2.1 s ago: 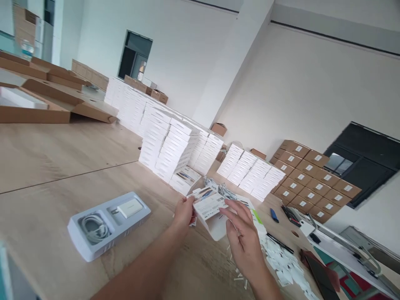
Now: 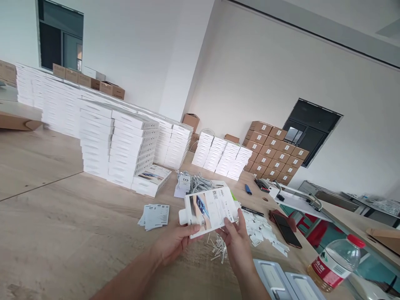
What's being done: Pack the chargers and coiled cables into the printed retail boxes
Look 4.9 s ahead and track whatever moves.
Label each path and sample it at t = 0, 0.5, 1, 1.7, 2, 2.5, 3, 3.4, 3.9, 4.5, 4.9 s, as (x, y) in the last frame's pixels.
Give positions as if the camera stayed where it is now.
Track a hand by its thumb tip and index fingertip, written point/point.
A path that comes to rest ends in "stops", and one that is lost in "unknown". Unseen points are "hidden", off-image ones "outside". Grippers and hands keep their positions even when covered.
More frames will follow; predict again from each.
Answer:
white printed retail box: (209, 210) (204, 241) (193, 260) (190, 266) (191, 267) (190, 268) (188, 265) (184, 254) (189, 248) (184, 197) (156, 175)
left hand: (202, 223)/(202, 211) (200, 214)/(196, 202) (200, 218)/(203, 214) (205, 230)/(207, 228) (203, 228)/(203, 218) (203, 230)/(206, 220) (200, 224)/(202, 222) (195, 213)/(195, 210) (193, 208)/(192, 203) unknown
right hand: (229, 215)/(239, 207) (224, 219)/(224, 208) (224, 218)/(219, 220) (216, 229)/(213, 229) (213, 233)/(212, 235) (212, 235)/(211, 236) (216, 231)/(211, 235) (220, 228)/(210, 224) (211, 233)/(210, 215) (193, 202)/(196, 195) (156, 176)/(158, 181)

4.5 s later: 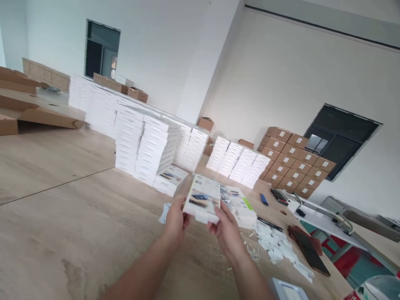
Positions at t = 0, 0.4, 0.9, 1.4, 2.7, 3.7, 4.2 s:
white printed retail box: (203, 198) (175, 174) (176, 168) stops
white printed retail box: (237, 201) (237, 201) (237, 201) (239, 204) (195, 281) (195, 285) (195, 290)
right hand: (214, 206)/(214, 198) (177, 176)/(178, 180) (201, 179)/(200, 180) (248, 220)/(243, 214) (227, 259)/(226, 254) (226, 258)/(225, 265) (252, 244)/(246, 241)

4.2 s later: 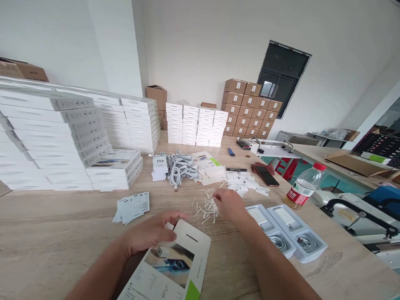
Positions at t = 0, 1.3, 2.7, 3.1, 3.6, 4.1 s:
white printed retail box: (168, 268) (166, 278) (168, 277) (166, 279) (167, 278) (168, 273)
left hand: (177, 238)/(188, 221) (184, 219)/(177, 233) (183, 227)/(173, 234) (183, 227)/(173, 234) (184, 221)/(176, 232) (185, 211)/(183, 223)
right hand: (218, 199)/(214, 198) (192, 218)/(185, 217) (195, 216)/(197, 219) (189, 224)/(187, 225) (210, 199)/(210, 203) (191, 216)/(189, 216)

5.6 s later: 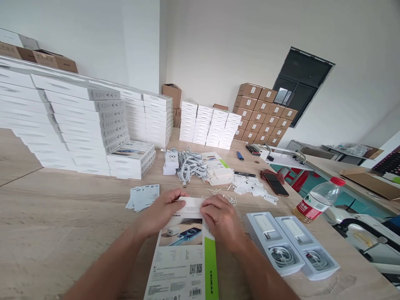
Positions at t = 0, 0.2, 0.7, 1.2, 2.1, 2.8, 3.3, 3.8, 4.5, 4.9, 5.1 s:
white printed retail box: (182, 253) (185, 252) (184, 252) (185, 251) (190, 252) (185, 229) (194, 217) (194, 211) (190, 233) (183, 243) (183, 243)
left hand: (188, 199)/(190, 203) (194, 203)/(192, 202) (195, 207)/(191, 204) (194, 212)/(193, 204) (198, 203)/(195, 205) (185, 188)/(216, 203) (195, 198)/(203, 203) (191, 188)/(174, 171) (187, 191)/(192, 186) (194, 200)/(197, 201) (195, 200)/(197, 202)
right hand: (205, 209)/(199, 217) (206, 208)/(200, 212) (204, 215)/(203, 198) (204, 213)/(203, 196) (210, 204)/(210, 200) (210, 199)/(211, 193) (215, 194)/(207, 195) (212, 195)/(207, 191) (221, 189)/(212, 196) (211, 199)/(210, 197) (212, 200)/(211, 200)

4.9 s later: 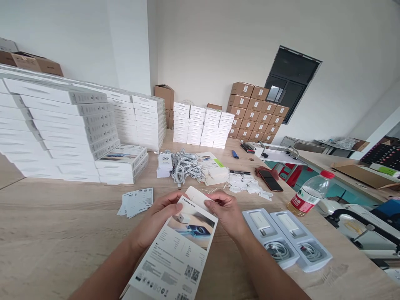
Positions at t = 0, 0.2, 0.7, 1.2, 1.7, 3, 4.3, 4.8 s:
small printed paper card: hidden hidden hidden hidden hidden hidden (141, 207) (156, 201)
left hand: (187, 203)/(191, 204) (188, 203)/(191, 205) (192, 209)/(196, 210) (190, 206)/(191, 194) (189, 205)/(193, 197) (190, 206)/(192, 206) unknown
right hand: (205, 201)/(204, 199) (206, 202)/(205, 202) (208, 200)/(204, 198) (203, 208)/(202, 209) (203, 207)/(201, 213) (203, 205)/(199, 214) (141, 214)/(137, 217) (145, 216)/(145, 221)

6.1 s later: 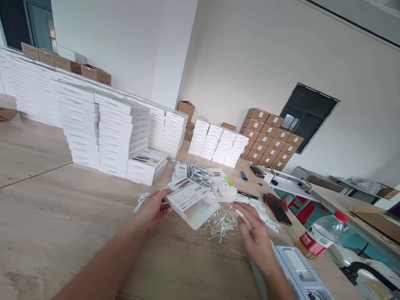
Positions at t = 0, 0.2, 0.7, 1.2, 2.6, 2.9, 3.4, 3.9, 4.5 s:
white printed retail box: (189, 198) (193, 195) (200, 199) (200, 200) (213, 219) (207, 239) (200, 244) stops
plastic tray with charger and coiled cable: (275, 277) (275, 277) (268, 266) (245, 208) (228, 193) hidden hidden hidden hidden
left hand: (171, 190)/(172, 191) (174, 190)/(175, 190) (182, 200)/(185, 197) (187, 205)/(188, 201) (207, 215)/(198, 184) (204, 208)/(202, 195) (202, 207)/(204, 200) (201, 215)/(205, 197) (202, 215)/(206, 201)
right hand: (239, 218)/(231, 205) (265, 238)/(254, 230) (278, 272)/(250, 232) (250, 209)/(252, 195) (232, 210)/(238, 195) (232, 207)/(227, 212) (226, 211)/(224, 206) (226, 211)/(219, 213) (228, 218)/(216, 211)

